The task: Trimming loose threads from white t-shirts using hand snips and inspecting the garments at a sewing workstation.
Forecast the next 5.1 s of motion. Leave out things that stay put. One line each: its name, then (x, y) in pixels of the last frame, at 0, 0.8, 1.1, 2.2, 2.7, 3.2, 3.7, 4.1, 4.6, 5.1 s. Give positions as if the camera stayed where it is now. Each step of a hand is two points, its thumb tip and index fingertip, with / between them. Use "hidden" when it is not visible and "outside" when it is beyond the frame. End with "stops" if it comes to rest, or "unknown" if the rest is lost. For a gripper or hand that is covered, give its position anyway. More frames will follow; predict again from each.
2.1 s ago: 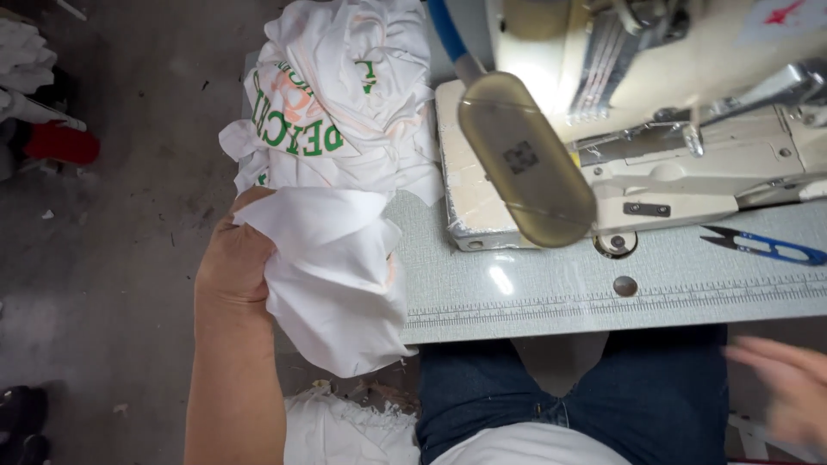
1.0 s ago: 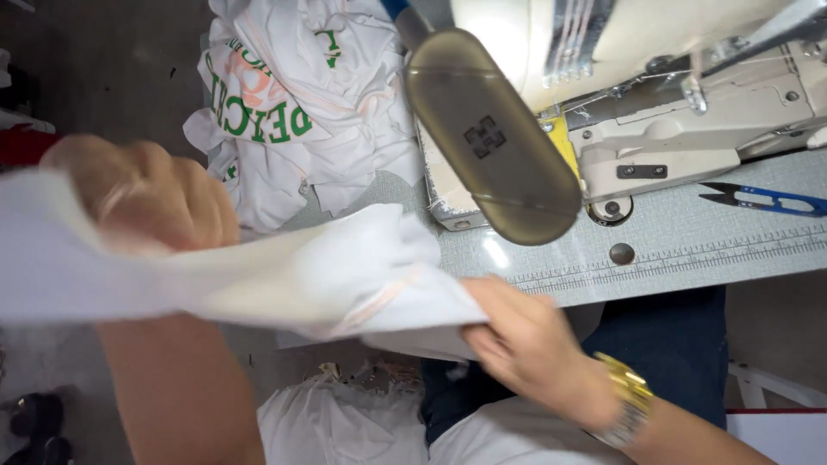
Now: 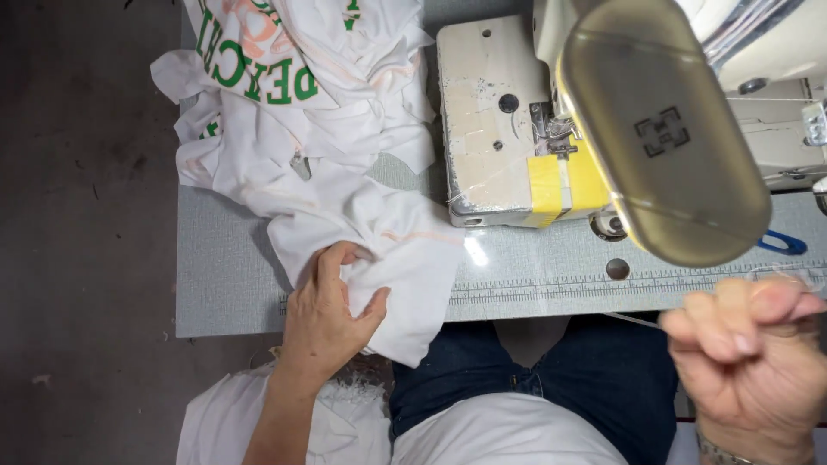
white t-shirt with green and peach print: (362, 252) (366, 260) (340, 253) (457, 260) (502, 274) (493, 267) (453, 289) (412, 286) (439, 276) (448, 277)
left hand: (380, 292)/(352, 248) (318, 206)/(310, 206) (248, 165)/(254, 155) (369, 319)/(417, 304) (478, 306)/(445, 263) (527, 300)/(524, 277) (325, 289)/(328, 247) (232, 301)/(221, 269) (472, 285)/(475, 252) (483, 302)/(489, 288)
right hand: (795, 298)/(766, 320) (617, 334)/(597, 320) (560, 354)/(533, 353) (518, 242)/(495, 207) (527, 304)/(499, 250) (542, 290)/(501, 284) (577, 265)/(526, 232) (557, 254)/(509, 227) (517, 283)/(510, 240) (499, 291)/(513, 241)

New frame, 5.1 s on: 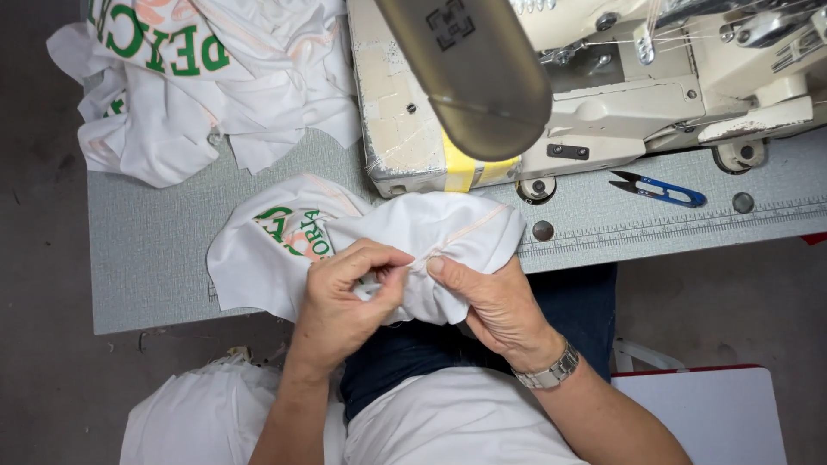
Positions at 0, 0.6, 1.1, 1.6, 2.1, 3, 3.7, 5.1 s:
white t-shirt with green and peach print: (368, 248) (368, 247) (373, 246) (379, 248) (376, 244) (378, 244) (384, 248) (386, 247)
left hand: (405, 271)/(408, 255) (406, 267)/(414, 261) (404, 270)/(387, 240) (349, 237)/(357, 244) (428, 273)/(425, 259) (426, 273)/(427, 267) (379, 242)/(361, 226) (359, 235)/(354, 223)
right hand: (417, 257)/(435, 210) (428, 269)/(452, 224) (434, 260)/(456, 214) (444, 262)/(455, 222) (452, 263)/(452, 225) (459, 259)/(460, 227) (457, 262)/(455, 239) (459, 268)/(458, 262)

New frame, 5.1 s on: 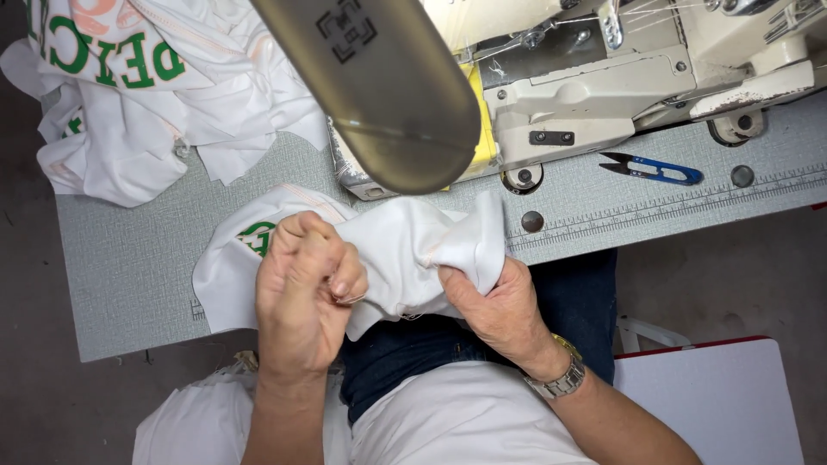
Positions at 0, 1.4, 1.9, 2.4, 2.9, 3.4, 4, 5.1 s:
white t-shirt with green and peach print: (366, 252) (343, 263) (334, 267) (331, 263) (316, 248) (360, 268) (364, 271) (357, 267)
left hand: (330, 245)/(325, 232) (423, 311)/(407, 268) (304, 247)/(311, 228) (320, 251)/(309, 259) (378, 304)/(365, 310) (383, 301)/(354, 313) (315, 243)/(336, 258) (412, 316)/(399, 297)
right hand: (443, 269)/(442, 262) (447, 255)/(433, 248) (644, 330)/(627, 328) unknown

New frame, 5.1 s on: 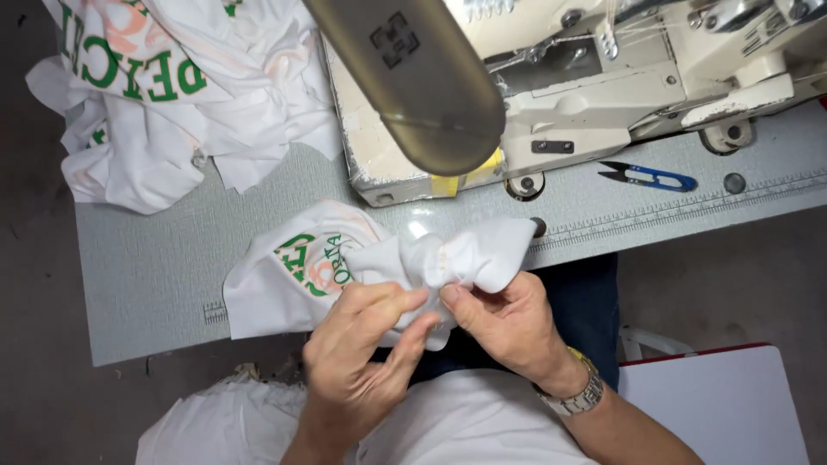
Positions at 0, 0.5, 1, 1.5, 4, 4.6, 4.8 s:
white t-shirt with green and peach print: (368, 269) (369, 265) (367, 267) (369, 268) (190, 318) (456, 249) (524, 280)
left hand: (423, 314)/(410, 294) (391, 276)/(382, 296) (441, 306)/(416, 251) (377, 268)/(381, 286) (96, 269)/(138, 254) (474, 422)/(484, 388) (449, 334)/(427, 247)
right hand: (446, 297)/(444, 287) (449, 301)/(466, 315) (461, 297)/(467, 308) (472, 291)/(475, 305) unknown

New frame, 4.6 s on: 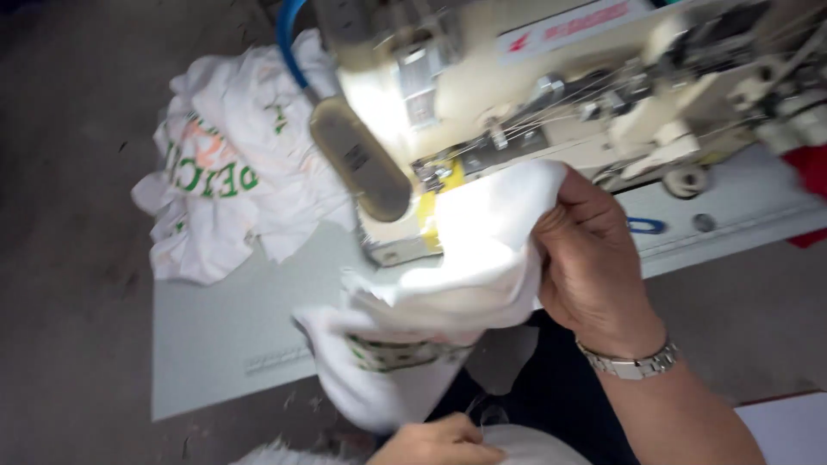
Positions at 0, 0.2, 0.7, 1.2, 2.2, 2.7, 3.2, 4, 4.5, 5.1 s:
white t-shirt with green and peach print: (439, 287) (491, 306) (487, 294) (449, 289) (448, 313) (441, 314) (434, 316) (432, 327) (432, 336) (432, 340)
left hand: (478, 450)/(487, 419) (439, 355)/(424, 292) (463, 288)/(477, 285) (394, 265)/(413, 268) (451, 317)/(452, 339) (476, 339)/(466, 317) (448, 322)/(452, 294) (445, 348)/(453, 338) (446, 347)/(453, 329) (444, 349)/(451, 332)
right hand: (514, 213)/(499, 184) (528, 233)/(513, 236) (507, 230)/(523, 268) (491, 237)/(500, 272) (483, 310)/(483, 319) (484, 326)/(488, 329) (524, 276)/(526, 291) (458, 330)/(465, 333) (492, 314)/(493, 314) (510, 262)/(503, 274)

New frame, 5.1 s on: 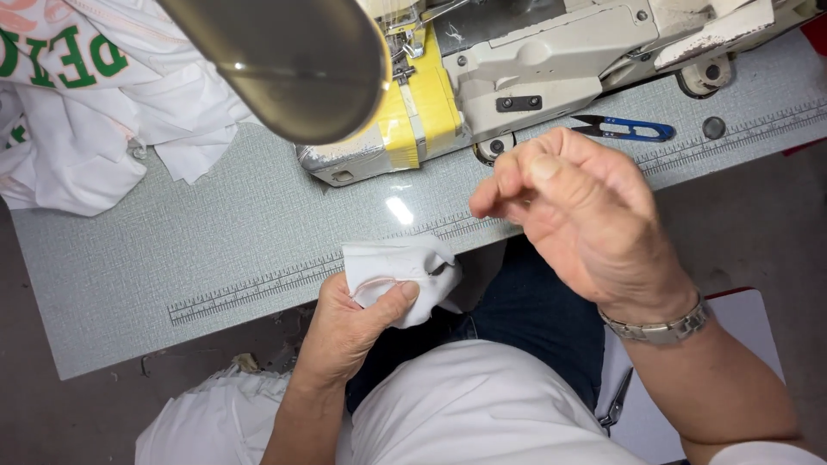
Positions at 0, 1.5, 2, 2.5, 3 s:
white t-shirt with green and peach print: (401, 278) (402, 278) (403, 277) (397, 279) (391, 295)
left hand: (416, 289)/(422, 266) (410, 286)/(418, 264) (416, 289)/(414, 279) (408, 298)/(398, 317) (379, 290)/(381, 314)
right hand: (518, 193)/(505, 209) (437, 268)/(467, 286) (454, 268)/(458, 289) (453, 300)/(461, 318) (498, 246)/(477, 257)

